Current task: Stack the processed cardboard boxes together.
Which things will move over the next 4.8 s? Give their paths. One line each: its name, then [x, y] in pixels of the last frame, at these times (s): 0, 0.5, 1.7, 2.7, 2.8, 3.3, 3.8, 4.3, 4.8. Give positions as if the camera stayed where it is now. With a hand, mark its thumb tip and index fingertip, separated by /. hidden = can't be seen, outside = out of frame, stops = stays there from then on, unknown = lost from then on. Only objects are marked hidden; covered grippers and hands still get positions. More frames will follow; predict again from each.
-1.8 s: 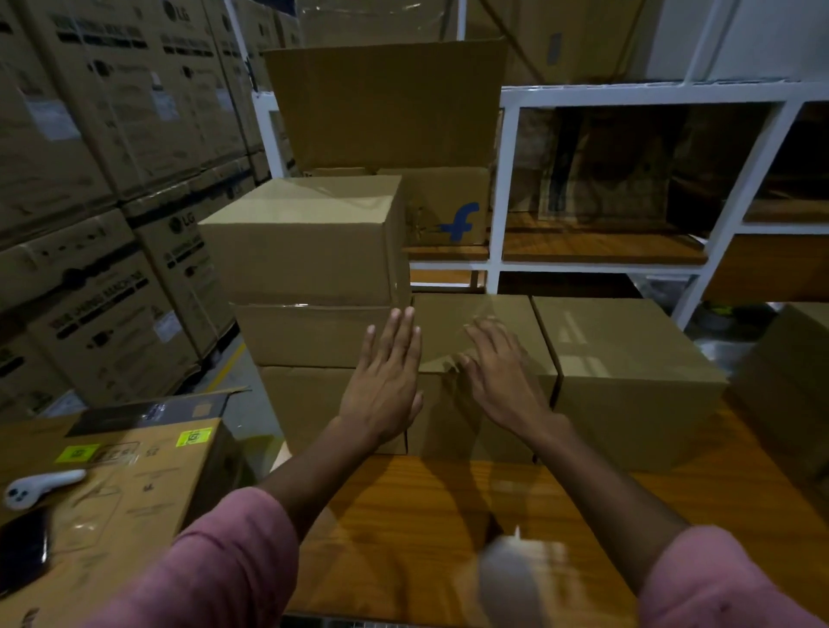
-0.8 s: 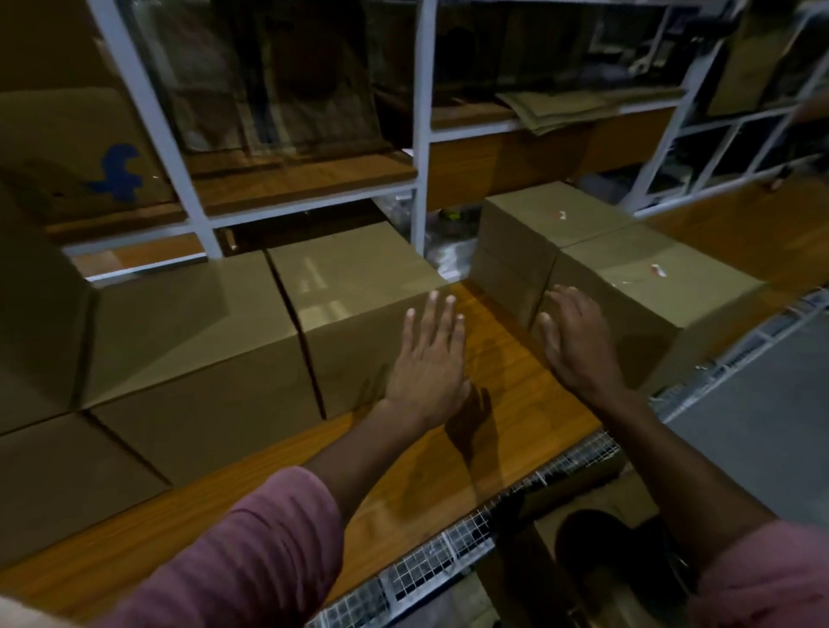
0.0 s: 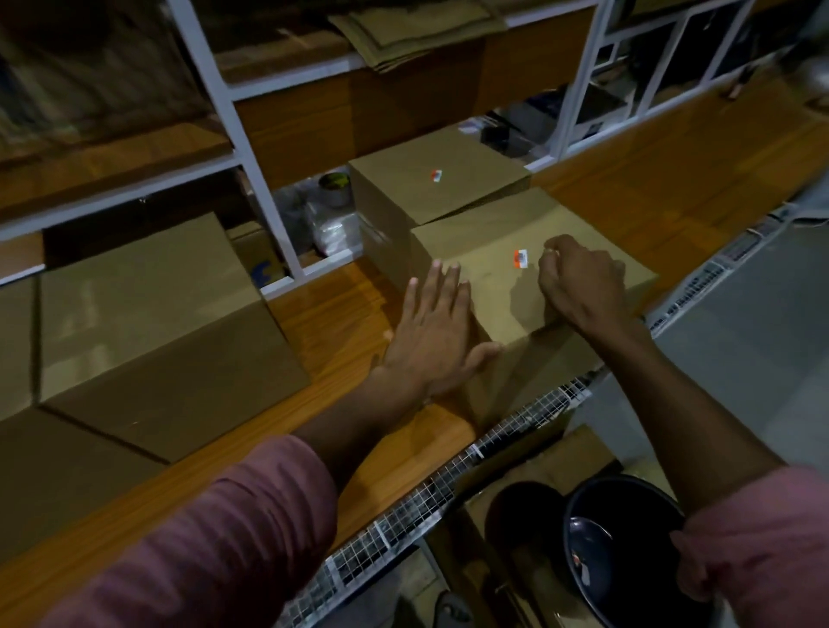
brown cardboard box: [525, 300] [522, 302] [214, 567] outside outside outside outside outside outside
small orange and white label: [521, 259] [518, 263] [157, 544] [23, 613] [18, 618] [25, 610] outside outside outside
left hand: [499, 341]/[463, 274] [502, 315]/[479, 286] outside/[94, 582] outside outside outside outside outside outside
right hand: [550, 252]/[555, 246] [557, 263]/[554, 250] [253, 512]/[271, 482] [34, 607]/[11, 599] [18, 609]/[11, 598] [16, 581]/[11, 602] outside outside outside

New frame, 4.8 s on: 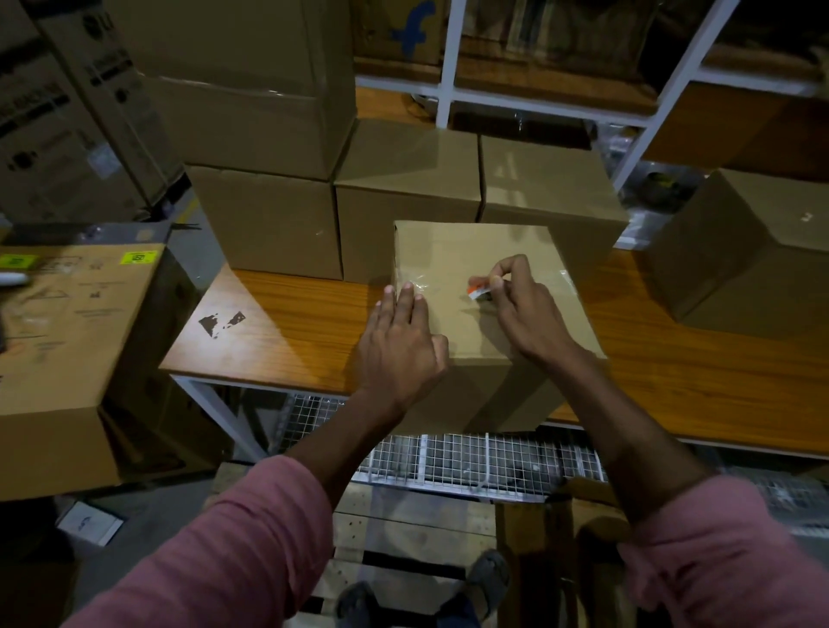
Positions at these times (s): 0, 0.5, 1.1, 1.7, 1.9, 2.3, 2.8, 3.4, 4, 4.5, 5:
brown cardboard box: [484, 324] [486, 324] [486, 321] [481, 321] [480, 324] [597, 405] stops
small orange and white label: [478, 290] [463, 299] [483, 289] [469, 294] [507, 286] [604, 308] [808, 524] outside outside outside hidden
left hand: [434, 335]/[415, 296] [432, 336]/[414, 299] [434, 333]/[416, 294] [433, 329]/[413, 289] [435, 326]/[415, 286] [525, 340]/[533, 283] [734, 520]/[750, 472] outside/[791, 567] [792, 601]/[763, 559] [748, 590]/[755, 548] [735, 478]/[737, 429]
right hand: [492, 274]/[492, 276] [475, 281]/[476, 284] [495, 271]/[495, 273] [485, 276]/[483, 279] [527, 282]/[521, 280] [630, 309]/[622, 311] [824, 538]/[824, 539] outside outside outside [794, 508]/[785, 498]

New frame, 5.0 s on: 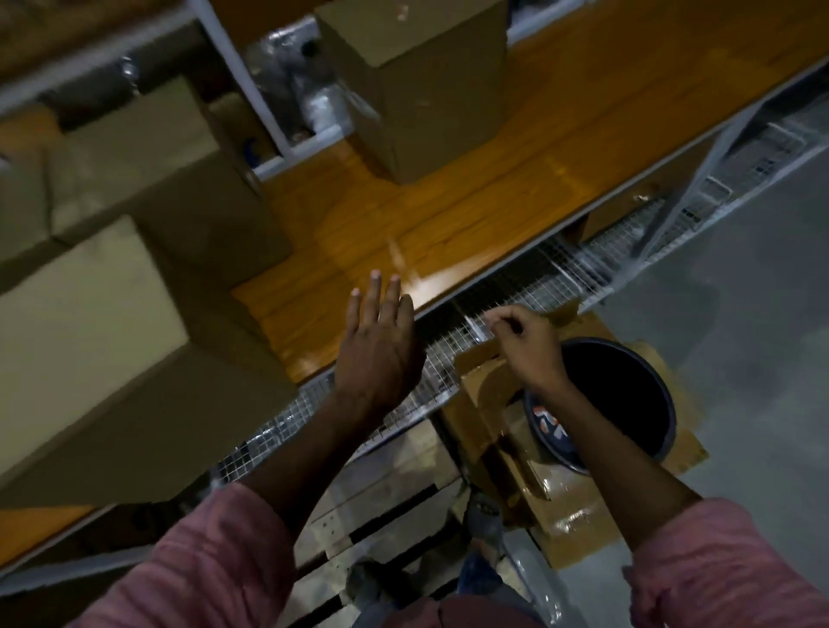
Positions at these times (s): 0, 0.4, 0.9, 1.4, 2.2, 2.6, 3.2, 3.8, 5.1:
brown cardboard box: [129, 369] [129, 369] [161, 353] [182, 344] [100, 377] outside outside outside outside
left hand: [418, 341]/[402, 295] [254, 316]/[219, 265] [66, 423]/[20, 383] [72, 464]/outside outside outside outside outside outside
right hand: [493, 321]/[484, 317] [317, 256]/[306, 258] [116, 399]/[127, 342] [145, 409]/[97, 342] [13, 487]/outside outside outside outside outside

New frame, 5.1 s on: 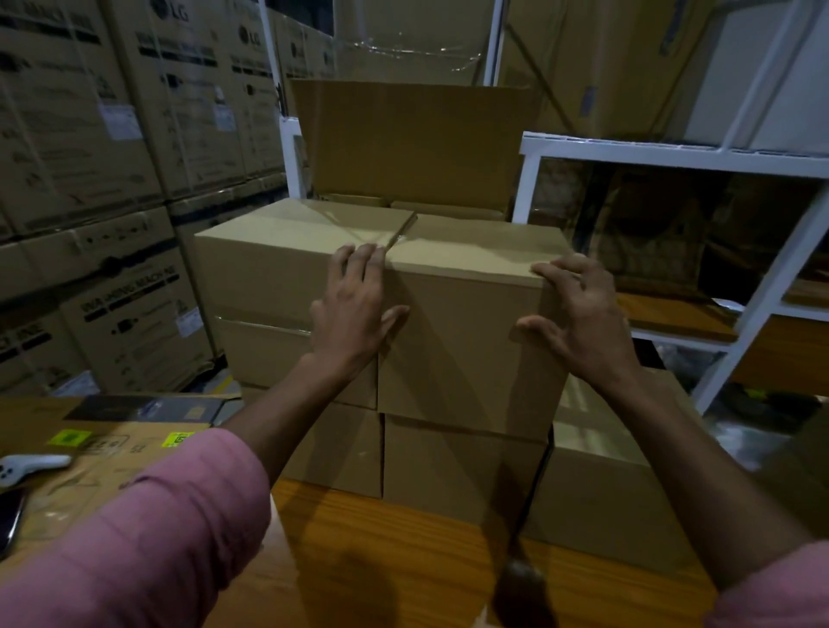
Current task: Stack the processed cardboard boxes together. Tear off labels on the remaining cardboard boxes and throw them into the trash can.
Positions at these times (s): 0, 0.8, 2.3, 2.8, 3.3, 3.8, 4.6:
brown cardboard box: [469, 330] [474, 350] stops
brown cardboard box: [800, 499] [800, 499] [800, 499] outside outside outside [588, 582]
left hand: [405, 308]/[376, 248] [442, 362]/[429, 308] outside outside outside outside outside
right hand: [522, 321]/[539, 266] [582, 332]/[599, 305] outside outside outside outside outside

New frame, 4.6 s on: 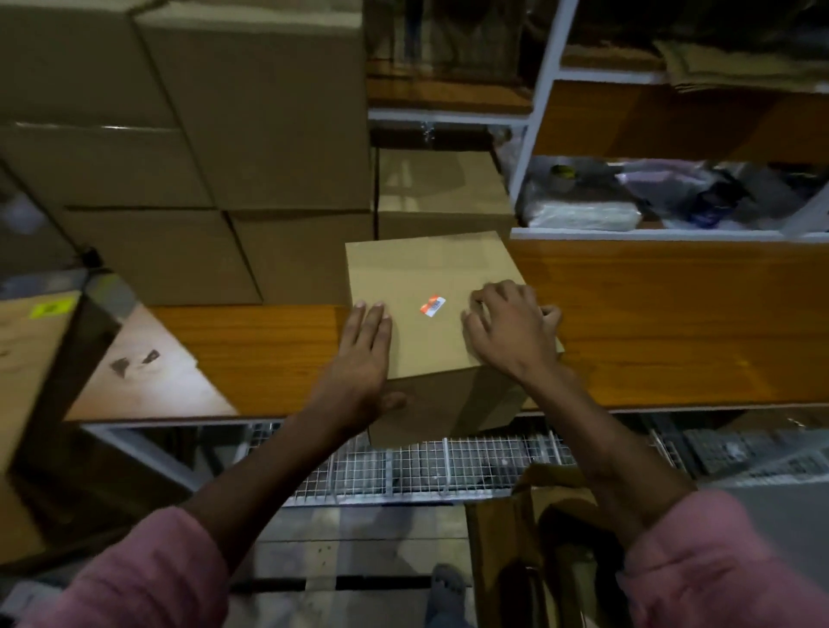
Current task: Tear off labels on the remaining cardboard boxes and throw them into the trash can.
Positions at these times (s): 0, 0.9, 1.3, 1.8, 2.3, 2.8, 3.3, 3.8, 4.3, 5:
brown cardboard box: [444, 334] [405, 319] [415, 318] [417, 319] [421, 317] [418, 318] [417, 317] [416, 317] [411, 316] [403, 318]
small orange and white label: [433, 306] [391, 283] [388, 284] [394, 269] [400, 290] [393, 283] [377, 287] [379, 301] [390, 288] [415, 293]
left hand: [412, 392]/[382, 305] [362, 376]/[335, 297] [365, 375]/[336, 294] [365, 374]/[327, 299] [362, 375]/[327, 304] [362, 374]/[326, 305] [363, 373]/[325, 303] [363, 374]/[328, 305] [362, 374]/[327, 306] [364, 363]/[337, 296]
right hand: [471, 309]/[476, 297] [405, 272]/[393, 269] [397, 270]/[393, 271] [408, 258]/[408, 261] [413, 274]/[417, 279] [407, 267]/[408, 271] [393, 269]/[392, 274] [392, 281]/[395, 286] [403, 268]/[403, 274] [436, 288]/[432, 290]

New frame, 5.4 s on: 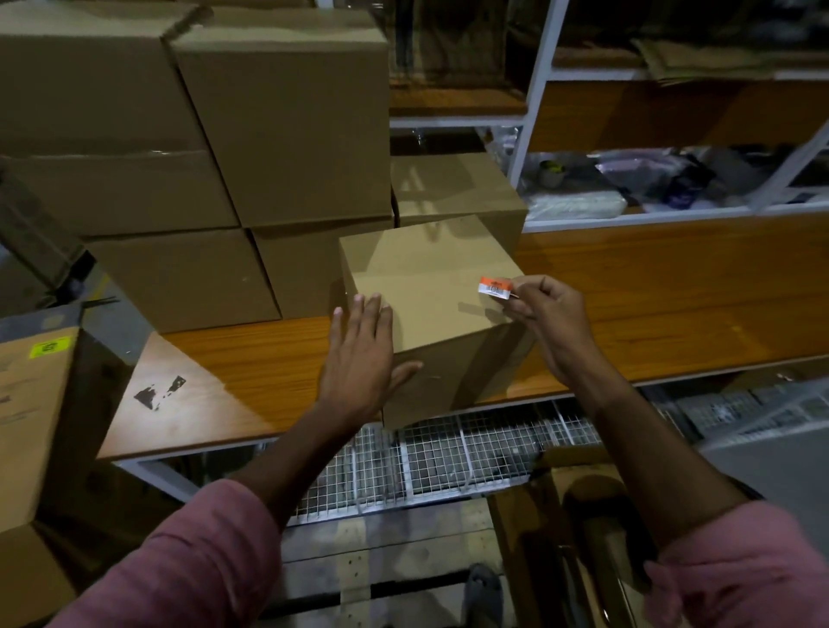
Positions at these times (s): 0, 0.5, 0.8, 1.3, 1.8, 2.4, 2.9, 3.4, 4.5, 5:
brown cardboard box: [434, 317] [439, 313] [439, 313] [439, 313] [439, 313] [439, 313] [439, 313] [443, 312] [495, 336] [588, 249]
small orange and white label: [495, 287] [612, 341] [737, 447] [791, 540] hidden hidden hidden hidden hidden hidden
left hand: [421, 354]/[383, 297] [568, 382]/[552, 319] [703, 464]/[694, 400] [768, 532]/[749, 479] [742, 532]/[737, 481] [666, 448]/[661, 393] [563, 356]/[539, 302] [437, 366]/[404, 296] [476, 371]/[454, 296] [555, 311]/[552, 215]
right hand: [512, 288]/[508, 289] [631, 346]/[627, 346] [760, 464]/[751, 462] [794, 544]/[795, 553] [795, 563]/[790, 554] [714, 438]/[709, 431] [620, 307]/[603, 312] [492, 344]/[481, 291] [550, 354]/[546, 294] [664, 281]/[679, 203]

